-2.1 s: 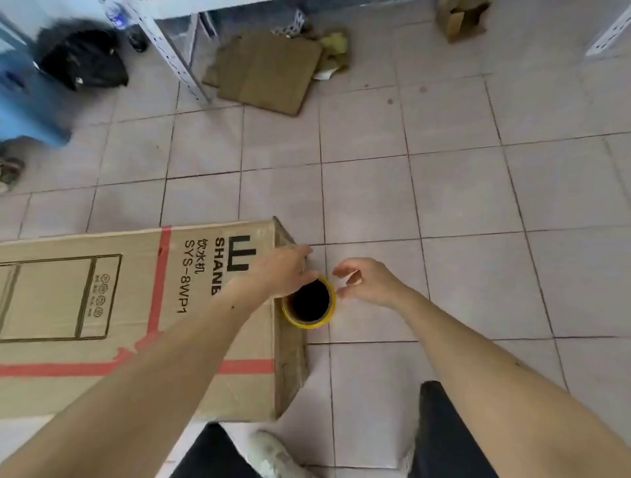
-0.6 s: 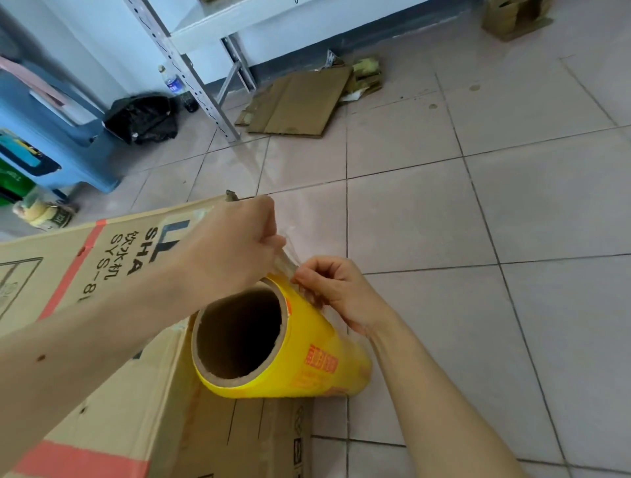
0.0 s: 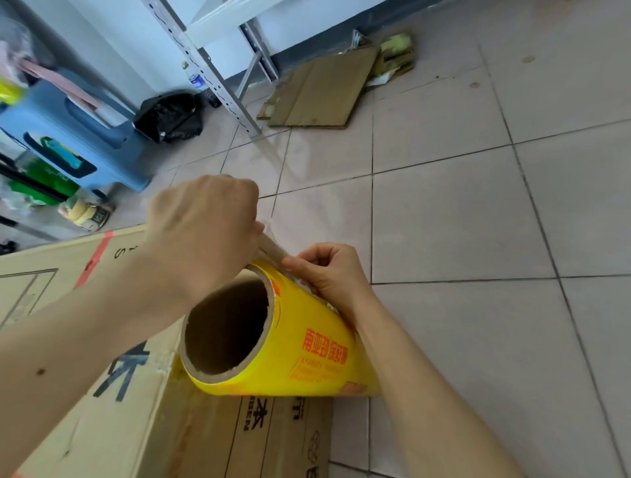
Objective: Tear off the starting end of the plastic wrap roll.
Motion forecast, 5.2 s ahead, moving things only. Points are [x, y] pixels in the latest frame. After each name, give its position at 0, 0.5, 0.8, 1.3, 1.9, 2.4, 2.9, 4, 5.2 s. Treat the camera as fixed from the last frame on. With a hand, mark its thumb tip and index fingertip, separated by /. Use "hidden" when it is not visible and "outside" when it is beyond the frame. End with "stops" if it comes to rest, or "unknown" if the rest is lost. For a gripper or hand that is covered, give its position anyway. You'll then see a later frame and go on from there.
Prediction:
yellow plastic wrap roll: [276, 335] [269, 329] [272, 332] [256, 349] [252, 348] [246, 354] [246, 370] stops
left hand: [262, 207]/[243, 203] [274, 204]/[278, 182] [294, 258]/[277, 232] [297, 242]/[267, 232] [305, 256]/[281, 252] [308, 299]/[323, 290] [307, 299]/[318, 288] [328, 325]/[332, 318] [327, 329]/[335, 315]
right hand: [283, 262]/[294, 267] [270, 261]/[285, 271] [292, 277]/[296, 284] [300, 286]/[309, 287] [326, 298]/[330, 305] [318, 295]/[326, 302] [343, 309]/[341, 317] [348, 323]/[349, 317] [351, 298]/[339, 313]

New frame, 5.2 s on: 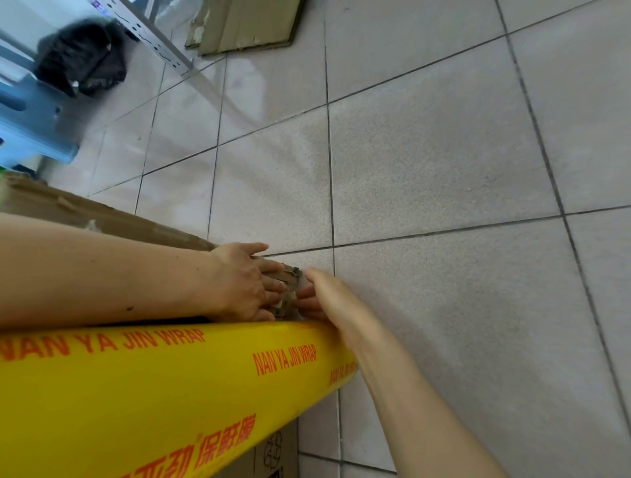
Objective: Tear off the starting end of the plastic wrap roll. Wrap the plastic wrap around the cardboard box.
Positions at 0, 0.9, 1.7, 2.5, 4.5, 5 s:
yellow plastic wrap roll: [168, 392] [163, 386] [112, 430] outside outside outside
left hand: [275, 317]/[290, 293] [263, 311]/[280, 282] [158, 302]/[206, 265] [154, 274]/[190, 229] unknown
right hand: [305, 272]/[289, 294] [305, 240]/[283, 275] [154, 272]/[141, 304] outside outside unknown

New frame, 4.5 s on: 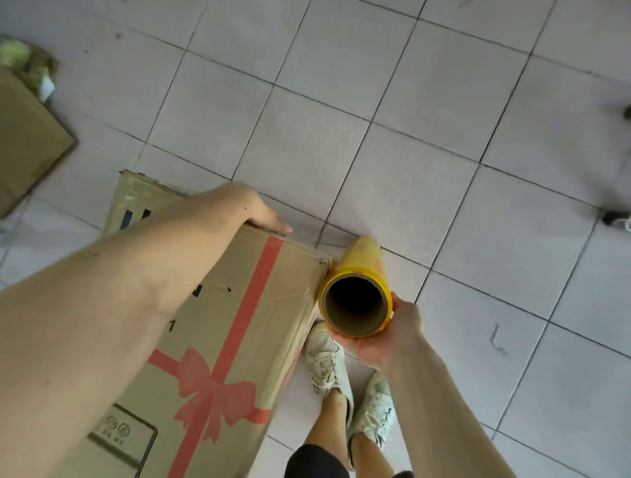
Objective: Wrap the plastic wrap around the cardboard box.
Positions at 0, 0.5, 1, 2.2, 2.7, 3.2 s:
yellow plastic wrap roll: [357, 292] [357, 292] [330, 344] [303, 406] [306, 474] [277, 459]
right hand: [380, 291]/[348, 295] [352, 245]/[352, 274] [359, 355]/[349, 345] [327, 358]/[327, 365] [331, 470]/[302, 466] [319, 430]/[311, 420]

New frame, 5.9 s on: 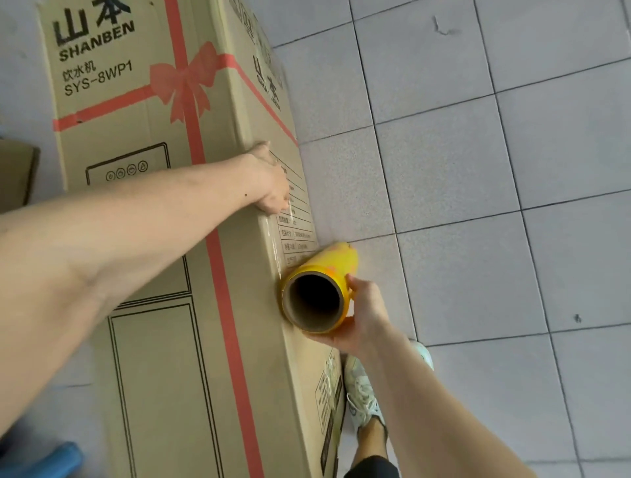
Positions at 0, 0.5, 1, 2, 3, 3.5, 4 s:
yellow plastic wrap roll: [319, 290] [318, 295] [333, 343] [346, 418] outside outside outside
left hand: [283, 201]/[281, 196] [294, 226]/[267, 225] [306, 240]/[282, 228] [314, 298]/[303, 270] [318, 376]/[307, 333] [323, 406]/[315, 367] [336, 429]/[325, 379]
right hand: [342, 280]/[329, 292] [296, 247]/[311, 268] [353, 330]/[352, 340] [369, 418]/[371, 419] outside [346, 476]/outside outside

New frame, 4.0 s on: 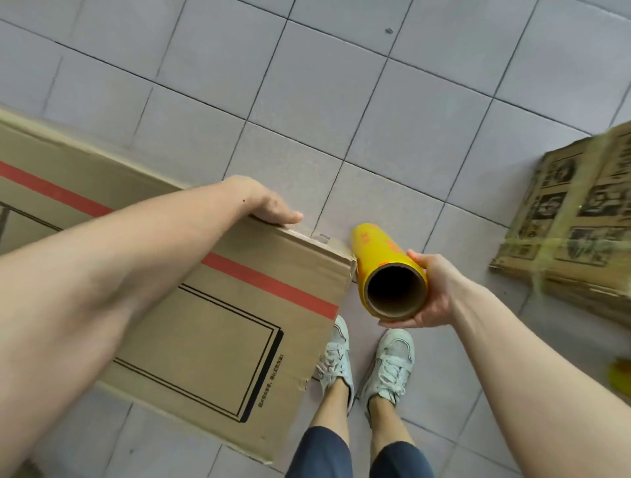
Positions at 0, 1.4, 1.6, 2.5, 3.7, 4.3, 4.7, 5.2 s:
yellow plastic wrap roll: [387, 276] [352, 355] [343, 378] [317, 435] outside [211, 473] [215, 450] [168, 442]
left hand: [305, 216]/[281, 214] [362, 276]/[357, 274] [358, 271]/[358, 268] [337, 310]/[330, 285] [333, 398]/[332, 353] [296, 443]/[301, 401] outside/[286, 432] [287, 457]/[287, 421]
right hand: [397, 254]/[388, 282] [369, 335]/[358, 346] [364, 378]/[333, 386] [342, 442]/[315, 440] outside outside/[206, 455] outside/[228, 469] [185, 467]/[171, 434]

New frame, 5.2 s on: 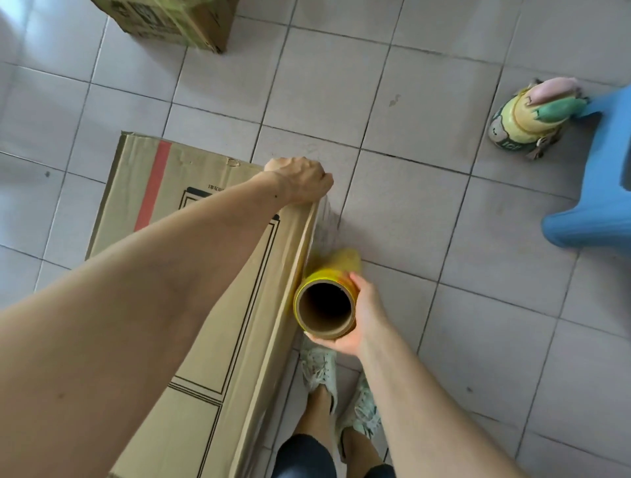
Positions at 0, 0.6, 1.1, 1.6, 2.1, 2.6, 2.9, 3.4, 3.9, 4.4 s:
yellow plastic wrap roll: [327, 298] [318, 316] [297, 378] [297, 375] [279, 441] [278, 438] [272, 462] outside outside outside
left hand: [326, 174]/[308, 185] [332, 235]/[337, 193] [321, 235]/[334, 198] [312, 312]/[306, 294] [311, 314]/[311, 288] [291, 377]/[282, 357] [292, 369]/[287, 352] [288, 369]/[287, 348] [270, 415]/[268, 373] [277, 445]/[277, 401]
right hand: [346, 275]/[328, 300] [330, 270]/[336, 292] [321, 379]/[292, 379] [311, 337]/[318, 349] [303, 443]/[275, 438] [293, 408]/[301, 414] [286, 447]/[290, 439] outside/[305, 455] outside outside

